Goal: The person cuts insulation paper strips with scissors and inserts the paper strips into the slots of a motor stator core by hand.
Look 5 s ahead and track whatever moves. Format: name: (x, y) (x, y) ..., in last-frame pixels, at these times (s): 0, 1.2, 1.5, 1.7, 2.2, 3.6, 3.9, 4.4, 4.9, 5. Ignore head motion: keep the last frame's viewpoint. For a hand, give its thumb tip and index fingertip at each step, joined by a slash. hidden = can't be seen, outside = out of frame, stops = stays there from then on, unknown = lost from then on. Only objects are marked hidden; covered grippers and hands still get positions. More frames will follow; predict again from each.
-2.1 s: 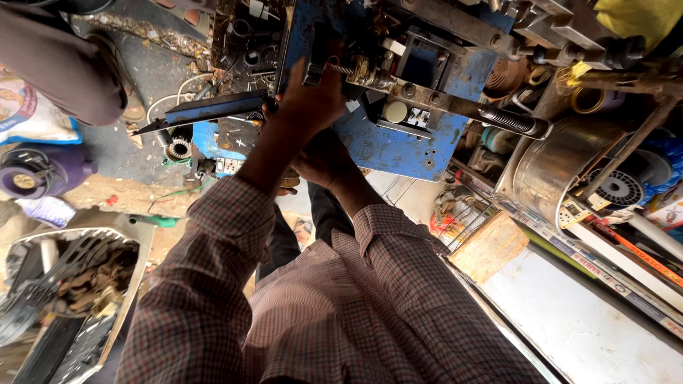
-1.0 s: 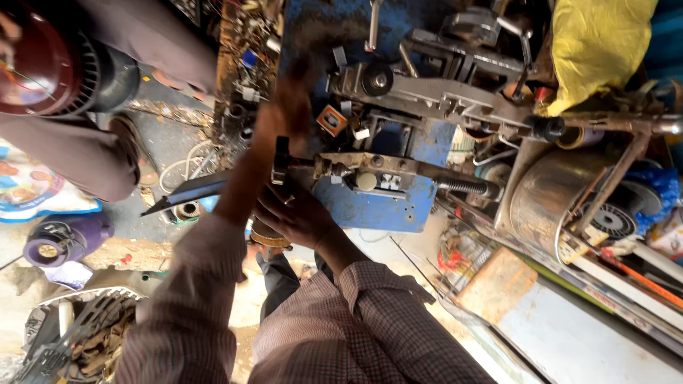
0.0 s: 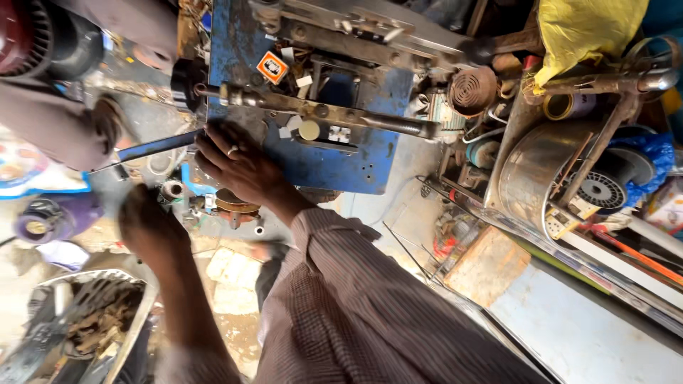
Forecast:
small white insulation paper strip: hidden hidden hidden hidden hidden hidden hidden hidden (319, 93) (321, 107)
left hand: (154, 194)/(150, 184) (250, 112)/(248, 102) outside outside outside outside outside (334, 100)/(327, 102) (323, 96)/(310, 108) (328, 108)/(316, 122)
right hand: (214, 173)/(200, 156) outside outside outside outside outside outside outside outside outside

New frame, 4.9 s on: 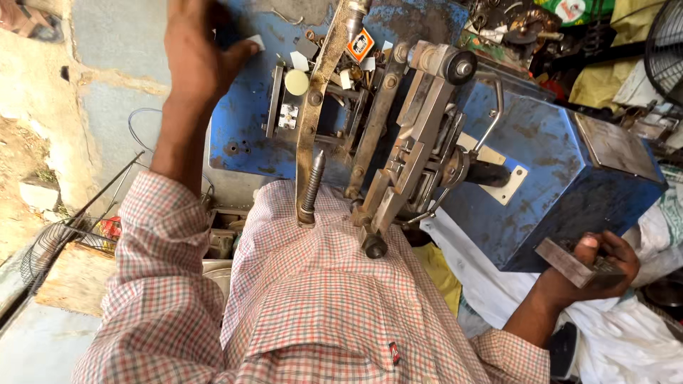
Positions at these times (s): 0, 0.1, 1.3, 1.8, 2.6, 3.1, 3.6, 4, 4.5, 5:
slotted metal stator core: (579, 263) (580, 261) (564, 309) (564, 309) (564, 309) (564, 309) (564, 309) (564, 309) (571, 302) (565, 308)
small white insulation paper strip: (255, 44) (236, 34) (542, 341) (536, 352) (511, 314) (532, 331) (531, 343) (524, 324) hidden hidden
left hand: (251, 48)/(231, 23) (236, 44)/(211, 19) (529, 379)/(545, 374) (532, 367)/(533, 365) (505, 320)/(515, 325) (528, 361)/(535, 367) (536, 368)/(530, 368) (516, 331)/(518, 340) (505, 280)/(509, 287) (502, 296)/(510, 301)
right hand: (592, 240)/(604, 240) (596, 241)/(609, 239) (551, 343)/(550, 331) (547, 364)/(550, 350) (593, 343)/(637, 334) (539, 321)/(540, 316) (538, 348)/(540, 338) (560, 320)/(585, 307) (560, 294)/(582, 267) (549, 301)/(570, 281)

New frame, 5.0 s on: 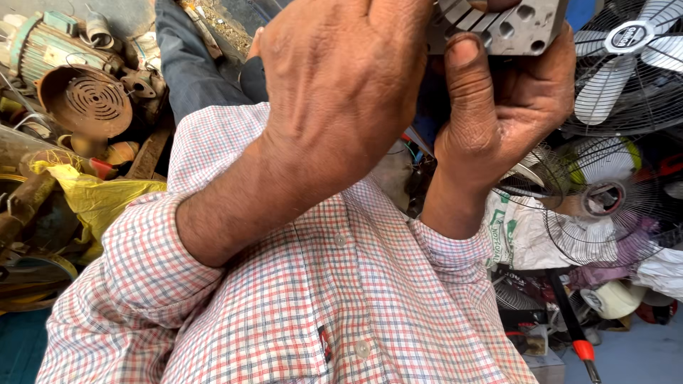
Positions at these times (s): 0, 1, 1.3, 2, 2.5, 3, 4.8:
slotted metal stator core: (496, 23) outside outside outside (480, 64) stops
small white insulation paper strip: hidden hidden hidden hidden (433, 194) (497, 219) hidden
left hand: (399, 30)/outside (412, 13)/outside (399, 10)/outside (403, 30)/outside (415, 200)/(407, 194) (476, 229)/(526, 215) unknown
right hand: (462, 48)/(500, 20) (456, 52)/(512, 7) (449, 51)/(503, 7) (446, 55)/(503, 15) (498, 152)/(604, 108) (470, 215)/(516, 199) (325, 130)/(351, 109)

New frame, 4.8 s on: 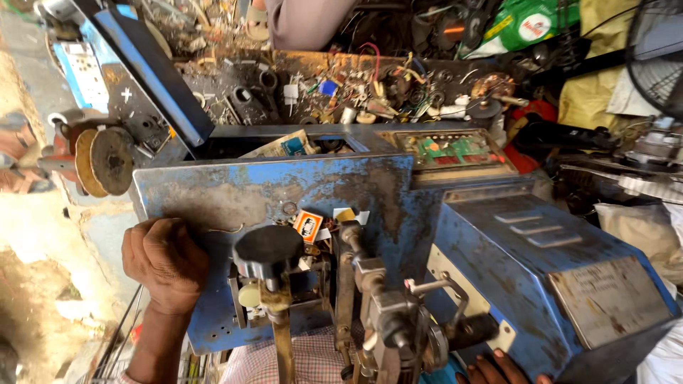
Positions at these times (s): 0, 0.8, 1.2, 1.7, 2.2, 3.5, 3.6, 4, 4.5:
black-handled scissors: hidden hidden hidden (218, 152) outside outside outside outside outside
thin dark wire: hidden hidden hidden (305, 145) outside hidden hidden hidden hidden
left hand: (176, 221)/(175, 221) (274, 85)/(270, 80) (256, 104)/(248, 100) (177, 152)/(155, 156) outside outside outside outside outside
right hand: outside/(472, 363) (460, 378)/(463, 351) (425, 368)/(437, 357) outside outside outside outside (589, 364)/(593, 343) outside

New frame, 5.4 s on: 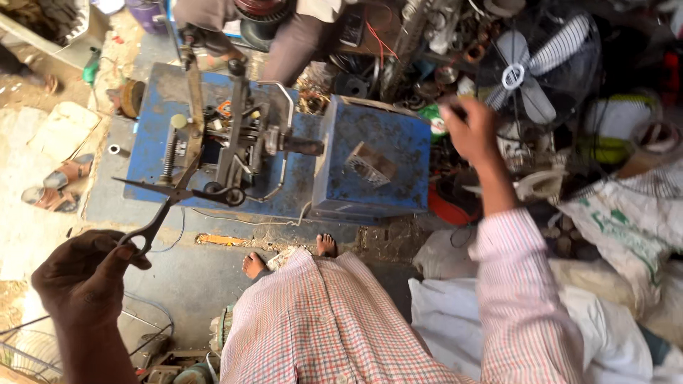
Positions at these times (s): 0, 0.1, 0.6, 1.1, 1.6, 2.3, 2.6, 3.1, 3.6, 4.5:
small white insulation paper strip: hidden hidden hidden hidden (242, 240) (259, 227) (267, 223) (275, 228) (287, 224) (325, 227)
black-handled scissors: (176, 194) (187, 184) (180, 208) (205, 227) (356, 191) (336, 257) (317, 245) (323, 251) (358, 243) (427, 152)
left hand: (127, 248)/(120, 248) (140, 238)/(133, 237) (132, 266)/(127, 266) (166, 274)/(158, 270) (257, 249)/(259, 231) (251, 233)/(249, 222) (263, 225)/(259, 220) (269, 226)/(265, 221) (282, 229)/(282, 222) (325, 232)/(312, 225)
right hand: (444, 109)/(443, 104) (416, 85)/(410, 81) (405, 115)/(397, 106) (406, 153)/(406, 133) (321, 214)/(309, 213) (302, 302)/(269, 246) (289, 301)/(266, 242) (299, 301)/(277, 241) (326, 280)/(314, 229) (331, 229)/(322, 218)

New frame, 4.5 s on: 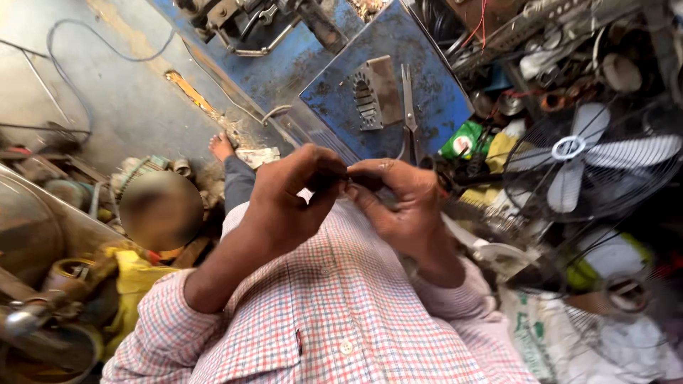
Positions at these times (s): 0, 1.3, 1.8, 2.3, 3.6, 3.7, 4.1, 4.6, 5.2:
small white insulation paper strip: (347, 179) (351, 165) hidden hidden (223, 265) (224, 264) (222, 259) (233, 225) (239, 233)
left hand: (341, 184)/(336, 167) (345, 174)/(344, 159) (245, 249)/(240, 247) (218, 323)/(211, 323) (224, 270)/(219, 268) (224, 268)/(220, 266) (220, 262)/(217, 261) (229, 231)/(227, 227) (238, 238)/(235, 234)
right hand: (351, 187)/(353, 169) (389, 181)/(401, 175) (364, 280)/(368, 272) (271, 282)/(267, 267) unknown

